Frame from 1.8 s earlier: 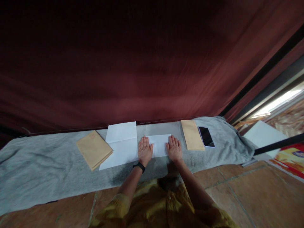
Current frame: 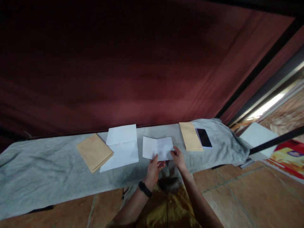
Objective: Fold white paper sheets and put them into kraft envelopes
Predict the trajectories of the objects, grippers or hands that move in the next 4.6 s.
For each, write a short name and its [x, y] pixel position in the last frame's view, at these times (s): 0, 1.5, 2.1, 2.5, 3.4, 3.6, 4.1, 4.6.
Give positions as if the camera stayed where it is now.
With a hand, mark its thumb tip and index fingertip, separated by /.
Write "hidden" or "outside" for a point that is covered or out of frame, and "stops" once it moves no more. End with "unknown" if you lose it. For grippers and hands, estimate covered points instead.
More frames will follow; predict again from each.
left hand: [158, 154]/[162, 157] [153, 163]/[151, 153] [164, 153]/[160, 144] [156, 152]/[152, 145] [156, 153]/[152, 144] [154, 152]/[149, 144] [165, 156]/[161, 147] [162, 159]/[157, 149]
right hand: [171, 151]/[170, 148] [167, 157]/[168, 148] [169, 157]/[170, 148] [168, 155]/[170, 148] [164, 149]/[166, 142] [166, 150]/[168, 142] stops

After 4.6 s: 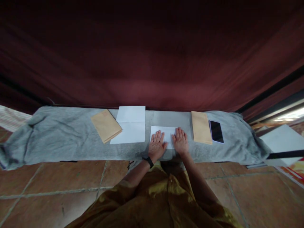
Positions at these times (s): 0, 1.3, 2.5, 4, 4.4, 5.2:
left hand: [166, 144]/[164, 134] [161, 144]/[157, 134] [161, 136]/[160, 128] [163, 154]/[167, 144] [162, 157]/[161, 145] [164, 153]/[167, 143]
right hand: [173, 136]/[177, 129] [171, 141]/[174, 133] [168, 137]/[170, 130] [167, 154]/[168, 144] [170, 156]/[172, 145] [166, 150]/[166, 141]

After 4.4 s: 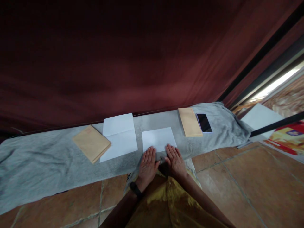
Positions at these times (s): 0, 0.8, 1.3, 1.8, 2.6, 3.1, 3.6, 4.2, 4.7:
left hand: [158, 161]/[155, 150] [160, 157]/[160, 146] [153, 153]/[150, 144] [160, 145]/[160, 136] [149, 136]/[150, 131] [149, 139]/[148, 140] [150, 145]/[148, 147] [149, 145]/[148, 141] [166, 152]/[166, 143]
right hand: [166, 158]/[166, 147] [161, 153]/[159, 144] [167, 150]/[168, 140] [160, 142]/[159, 135] [170, 139]/[171, 133] [175, 143]/[175, 135] [173, 147]/[168, 138] [174, 150]/[166, 142] [171, 158]/[166, 148]

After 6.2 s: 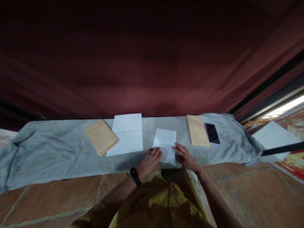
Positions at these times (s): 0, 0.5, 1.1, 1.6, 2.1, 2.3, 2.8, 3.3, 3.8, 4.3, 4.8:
left hand: [158, 163]/[163, 154] [157, 156]/[158, 144] [156, 143]/[155, 137] [162, 145]/[164, 140] [166, 149]/[168, 139] [163, 147]/[163, 137] [171, 147]/[170, 138] [169, 142]/[168, 134] [161, 142]/[160, 134] [165, 143]/[160, 133] [166, 143]/[160, 133]
right hand: [179, 158]/[173, 148] [176, 151]/[172, 150] [177, 145]/[178, 140] [176, 145]/[176, 141] [165, 147]/[165, 139] [168, 149]/[170, 140] [173, 150]/[175, 140] [174, 149]/[175, 140] [162, 145]/[164, 137] [170, 142]/[172, 134] [174, 151]/[175, 142]

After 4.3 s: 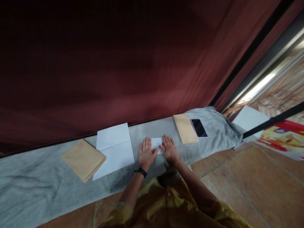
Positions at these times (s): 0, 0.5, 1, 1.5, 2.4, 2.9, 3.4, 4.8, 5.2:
left hand: [157, 149]/[150, 140] [158, 149]/[150, 139] [170, 154]/[169, 145] [159, 147]/[158, 139] [151, 155]/[156, 150] [153, 152]/[152, 150] [146, 148]/[147, 142] [151, 152]/[149, 143] [152, 151]/[149, 143]
right hand: [161, 146]/[162, 138] [166, 154]/[166, 145] [169, 160]/[166, 152] [170, 160]/[167, 153] [166, 157]/[162, 150] [161, 146]/[158, 147] unknown

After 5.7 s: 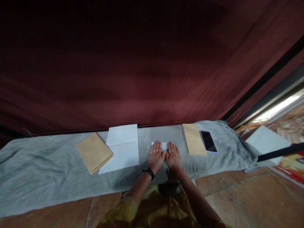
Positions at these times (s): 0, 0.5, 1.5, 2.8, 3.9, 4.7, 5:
left hand: [164, 153]/[161, 144] [158, 153]/[155, 144] [154, 153]/[156, 152] [156, 156]/[154, 146] [156, 159]/[154, 149] [153, 161]/[150, 152] [159, 163]/[157, 153]
right hand: [167, 153]/[168, 145] [167, 152]/[168, 144] [170, 156]/[169, 150] [163, 156]/[165, 147] [164, 156]/[166, 148] [164, 161]/[168, 151] [165, 161]/[169, 151]

